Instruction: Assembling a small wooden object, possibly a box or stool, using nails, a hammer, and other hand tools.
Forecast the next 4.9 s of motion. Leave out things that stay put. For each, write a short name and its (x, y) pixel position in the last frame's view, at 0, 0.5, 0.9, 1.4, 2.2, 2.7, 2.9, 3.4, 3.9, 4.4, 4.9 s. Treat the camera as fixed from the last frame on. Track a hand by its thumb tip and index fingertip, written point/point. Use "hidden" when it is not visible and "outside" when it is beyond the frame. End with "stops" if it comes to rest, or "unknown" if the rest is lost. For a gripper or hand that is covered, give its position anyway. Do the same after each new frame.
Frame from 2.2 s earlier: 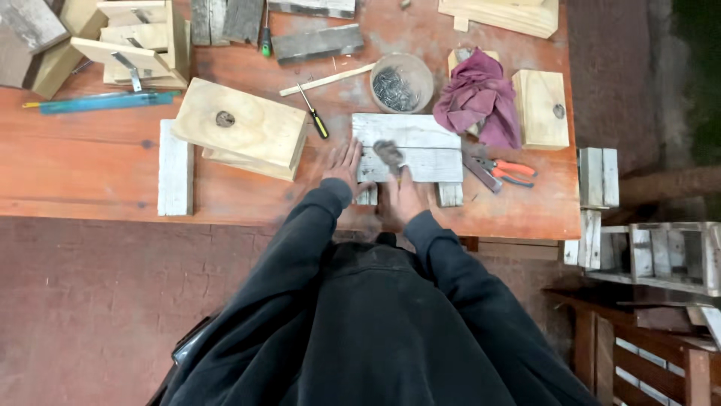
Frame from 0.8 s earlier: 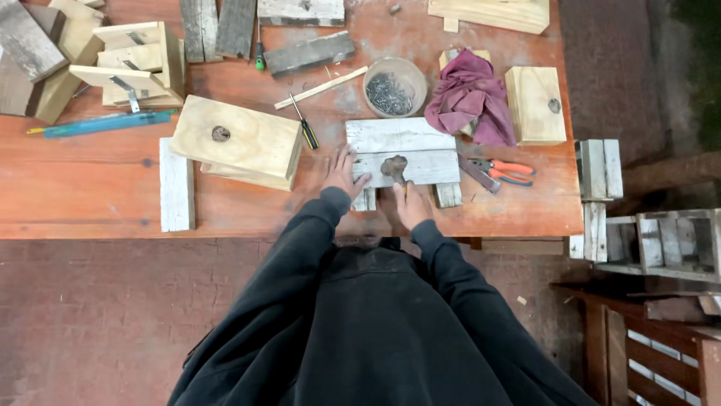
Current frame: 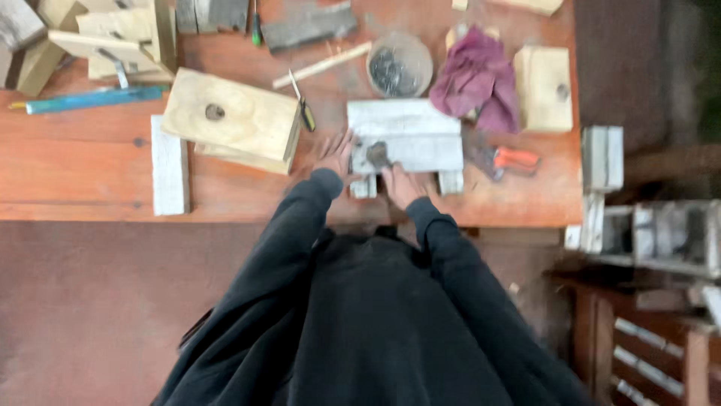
hammer with yellow handle: (383, 162) (393, 147) (440, 152) (482, 154) (490, 153) (486, 163) stops
white plank panel: (406, 136) (404, 141) (403, 138) (408, 136) (407, 137) (406, 136) (394, 135) (394, 129) (394, 130) (392, 132) (390, 135)
white and grey wooden batten: (451, 183) (451, 183) (451, 183) (451, 183) (451, 183) (437, 184) (428, 183) (434, 173) (434, 177) (439, 180) (448, 176)
left hand: (363, 178)/(356, 136) (371, 166)/(352, 139) (368, 158)/(355, 137) (379, 158)/(372, 128) (407, 179)/(413, 140) (388, 175)/(390, 131) (374, 175)/(377, 130) (376, 167)/(376, 126) (375, 165)/(376, 126) (373, 172)/(375, 130) (349, 127)/(319, 123)
right hand: (379, 172)/(392, 173) (391, 157)/(402, 157) (438, 158)/(444, 165) (479, 165)/(491, 161) (474, 160)/(488, 154) (432, 174)/(462, 156) (422, 177)/(449, 159) (426, 168)/(448, 156) (437, 157)/(447, 163) (445, 170)/(447, 165) (454, 127)/(452, 121)

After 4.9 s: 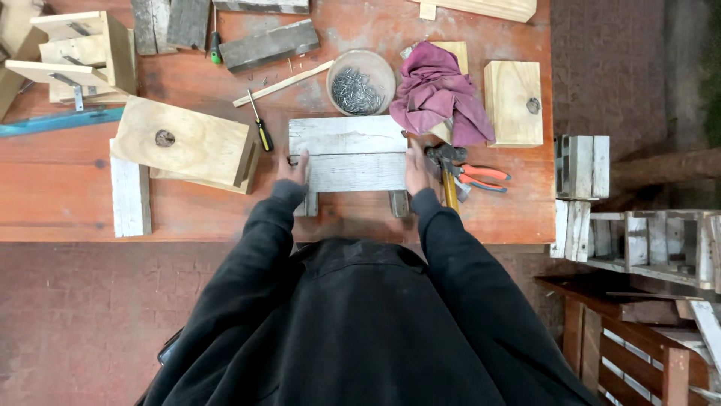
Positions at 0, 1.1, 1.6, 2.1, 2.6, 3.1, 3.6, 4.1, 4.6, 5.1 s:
white plank panel: (349, 153) (343, 161) (334, 165) (325, 164) (322, 165) (321, 159) (323, 162) (332, 165) (337, 164) (338, 163)
white and grey wooden batten: (399, 204) (399, 204) (399, 204) (396, 158) (401, 169) (406, 162) (392, 167) (395, 199) stops
left hand: (307, 147)/(280, 142) (292, 142)/(288, 168) (279, 153)/(277, 179) (270, 161)/(263, 185) (270, 165)/(265, 182) (271, 156)/(271, 180) (265, 159)/(262, 179) (279, 152)/(273, 175) (288, 147)/(279, 169) (290, 145)/(280, 169)
right hand: (410, 146)/(413, 137) (401, 135)/(403, 113) (406, 193)/(412, 179) (393, 199)/(407, 192) (407, 200)/(409, 196) (410, 195)/(410, 193) (392, 193)/(398, 191) (393, 198)/(402, 195) (376, 210)/(397, 189) (392, 178)/(420, 156)

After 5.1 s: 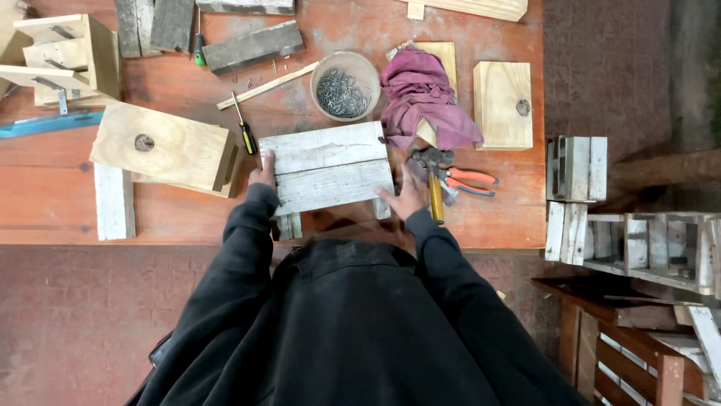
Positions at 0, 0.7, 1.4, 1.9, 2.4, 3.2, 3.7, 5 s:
white plank panel: (326, 167) (326, 169) (326, 171) (323, 172) (324, 174) (320, 175) (306, 181) (311, 181)
dark grey wooden block: (254, 47) (254, 47) (254, 47) (254, 47) (254, 47) (254, 47) (254, 47) (295, 171)
left hand: (275, 149)/(268, 173) (274, 153)/(268, 176) (273, 156)/(270, 179) (272, 156)/(271, 173) (275, 163)/(271, 175) (271, 163)/(274, 174) (267, 162)/(265, 165) (264, 165)/(271, 170)
right hand: (376, 184)/(407, 160) (364, 152)/(382, 131) (368, 153)/(382, 137) (363, 150)/(373, 121) (360, 152)/(367, 124) (337, 144)/(347, 122) (274, 111)/(278, 97) (305, 207)/(322, 167)

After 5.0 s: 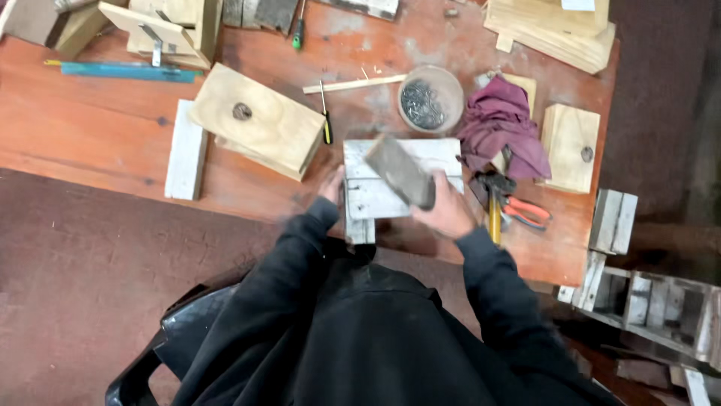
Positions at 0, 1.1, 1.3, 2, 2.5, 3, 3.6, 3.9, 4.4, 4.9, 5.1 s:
white plank panel: (389, 184) (410, 174) (409, 172) (412, 171) (414, 170) (406, 176) (416, 179) (405, 178) (403, 178) (433, 180) (416, 179)
dark grey wooden block: (401, 173) (391, 227) (389, 220) (396, 224) (403, 227) stops
left hand: (350, 159)/(348, 165) (366, 166)/(354, 168) (361, 164)/(351, 168) (361, 168)/(353, 159) (360, 164)/(349, 152) (354, 162)/(337, 155) (452, 154)/(444, 124) (460, 156)/(455, 133) (458, 156)/(452, 139) (389, 151)/(378, 132) (387, 225)/(346, 189)
right hand: (407, 210)/(429, 175) (384, 225)/(389, 211) (383, 218)/(383, 206) (457, 203)/(450, 211) (477, 156)/(474, 147) (469, 165)/(469, 153) (450, 221)/(476, 200) (453, 218)/(464, 223) (454, 226)/(465, 231) (448, 225)/(464, 175) (451, 219)/(452, 172)

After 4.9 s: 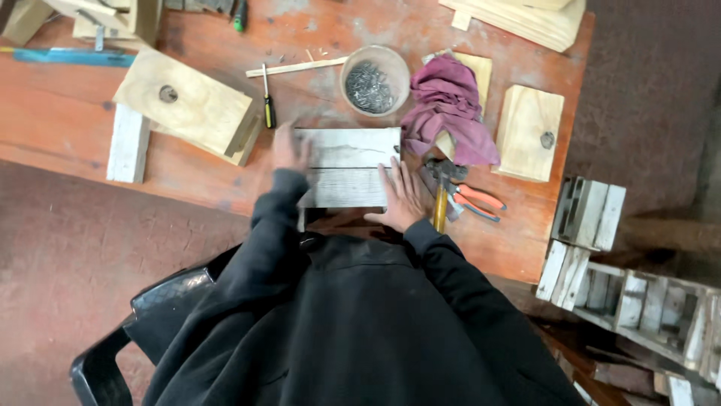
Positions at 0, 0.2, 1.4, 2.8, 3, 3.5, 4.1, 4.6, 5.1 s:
white plank panel: (347, 168) (336, 167) (342, 160) (338, 152) (337, 151) (346, 155) stops
white and grey wooden batten: hidden hidden (387, 208) (387, 208) (387, 208) (387, 208) (383, 207) (405, 173) (393, 202)
left hand: (309, 138)/(296, 118) (308, 214)/(269, 176) (316, 218)/(277, 173) (264, 137)/(279, 131) (258, 141)/(272, 132) (285, 144)/(283, 132) (299, 120)/(279, 100) (321, 108)/(309, 117) (323, 113)/(312, 118)
right hand: (362, 215)/(380, 163) (374, 209)/(371, 160) (373, 204)/(383, 156) (322, 190)/(323, 183) (325, 189)/(327, 178) (326, 193)/(327, 198) (362, 210)/(381, 225) (386, 204)/(399, 209) (383, 203)/(398, 205)

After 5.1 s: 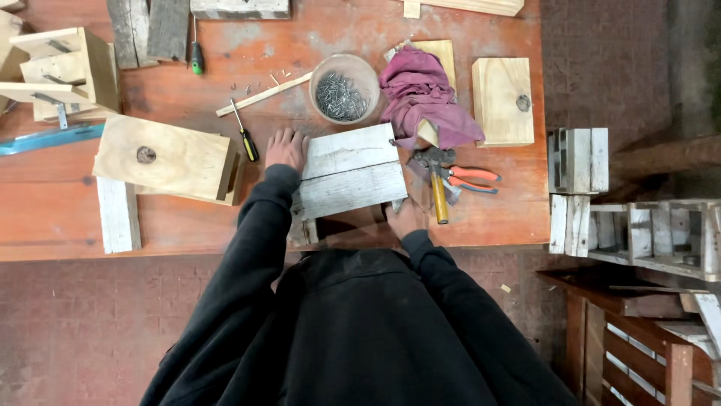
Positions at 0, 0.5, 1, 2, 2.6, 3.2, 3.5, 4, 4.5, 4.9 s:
white plank panel: (345, 170) (346, 172) (325, 174) (326, 178) (322, 180) (345, 172) (340, 173) stops
left hand: (309, 137)/(298, 144) (372, 150)/(360, 123) (402, 159)/(383, 123) (400, 146)/(384, 123) (395, 150)/(381, 126) (347, 116)/(338, 101) (295, 204)/(278, 199) (297, 201)/(291, 213) (300, 201)/(293, 214) (295, 200)/(291, 209)
right hand: (389, 208)/(403, 205) (388, 204)/(408, 187) (396, 201)/(406, 191) (421, 155)/(421, 156) (397, 202)/(414, 174) (392, 202)/(386, 157) stops

